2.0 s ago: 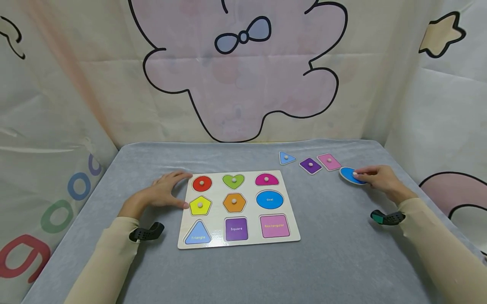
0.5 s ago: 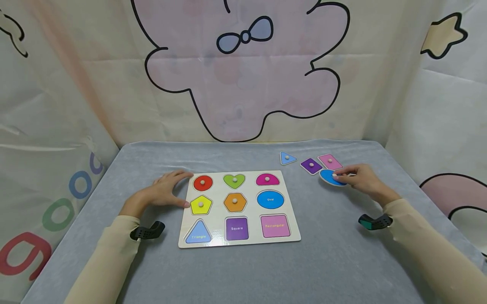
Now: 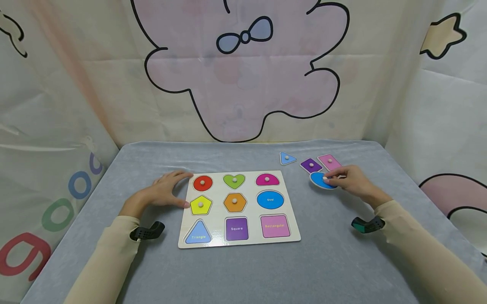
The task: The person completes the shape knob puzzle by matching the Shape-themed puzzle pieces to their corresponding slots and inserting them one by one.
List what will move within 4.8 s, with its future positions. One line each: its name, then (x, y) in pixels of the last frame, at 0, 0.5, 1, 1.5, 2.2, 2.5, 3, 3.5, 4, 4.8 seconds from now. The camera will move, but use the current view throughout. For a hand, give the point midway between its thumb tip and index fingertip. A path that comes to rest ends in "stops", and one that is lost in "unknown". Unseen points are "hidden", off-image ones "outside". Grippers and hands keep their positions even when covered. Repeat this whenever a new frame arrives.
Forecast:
blue oval puzzle piece: (323, 181) (314, 184) (306, 187) (299, 191) (287, 195) (283, 197) (276, 198) (272, 198) stops
right hand: (329, 179) (319, 184) (311, 186) (303, 190) (292, 194) (287, 196) (281, 198) (276, 198) (274, 199) (276, 192)

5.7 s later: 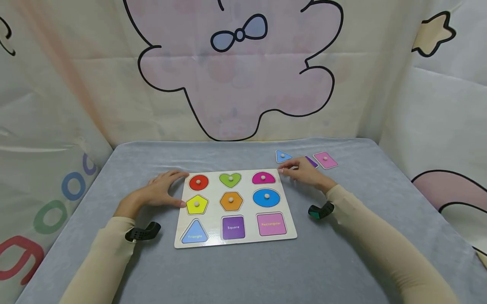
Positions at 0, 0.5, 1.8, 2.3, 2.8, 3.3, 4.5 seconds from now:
light blue triangle puzzle piece: (282, 156) (282, 156) (282, 156) (280, 155) (274, 158) (264, 165) (242, 184)
right hand: (283, 171) (287, 160) (287, 156) (284, 155) (277, 158) (268, 165) (245, 186)

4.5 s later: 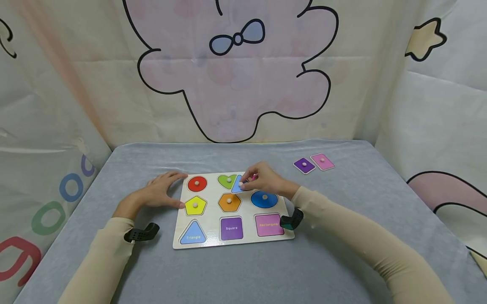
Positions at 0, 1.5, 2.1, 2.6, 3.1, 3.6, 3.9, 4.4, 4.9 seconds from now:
light blue triangle puzzle piece: (240, 185) (214, 208) (200, 223) (194, 230) stops
right hand: (243, 187) (217, 210) (202, 225) (195, 233) (194, 236) (193, 237) (192, 236) (197, 222) (213, 213)

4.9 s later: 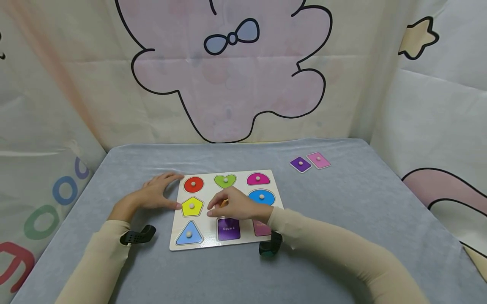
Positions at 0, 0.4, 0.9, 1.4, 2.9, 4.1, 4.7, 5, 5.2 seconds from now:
right hand: (209, 214) (223, 203) (242, 194) (259, 183) (297, 162) (304, 163) stops

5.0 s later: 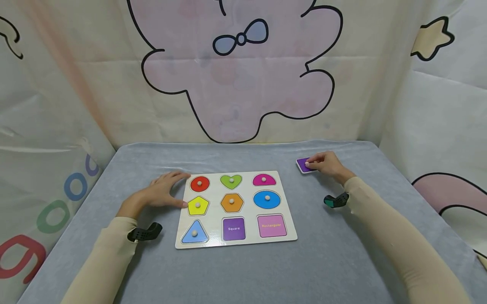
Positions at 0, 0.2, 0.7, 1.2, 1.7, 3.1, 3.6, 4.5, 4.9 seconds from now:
purple square puzzle piece: (307, 165) (306, 166) (304, 166) (301, 168) (296, 171) (277, 189) (270, 197) (258, 207) (250, 214)
right hand: (311, 164) (310, 165) (308, 166) (305, 168) (300, 171) (280, 189) (272, 198) (259, 208) (252, 215)

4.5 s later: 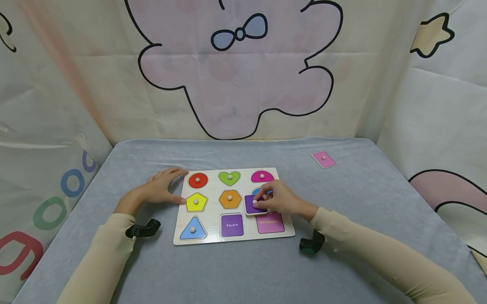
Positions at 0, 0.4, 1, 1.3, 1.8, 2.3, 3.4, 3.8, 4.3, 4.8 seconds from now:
purple square puzzle piece: (256, 204) (248, 211) (239, 217) (235, 219) (233, 222) stops
right hand: (257, 206) (250, 212) (240, 218) (236, 221) (234, 224) (233, 225) (233, 226) (237, 220) (250, 206) (264, 193)

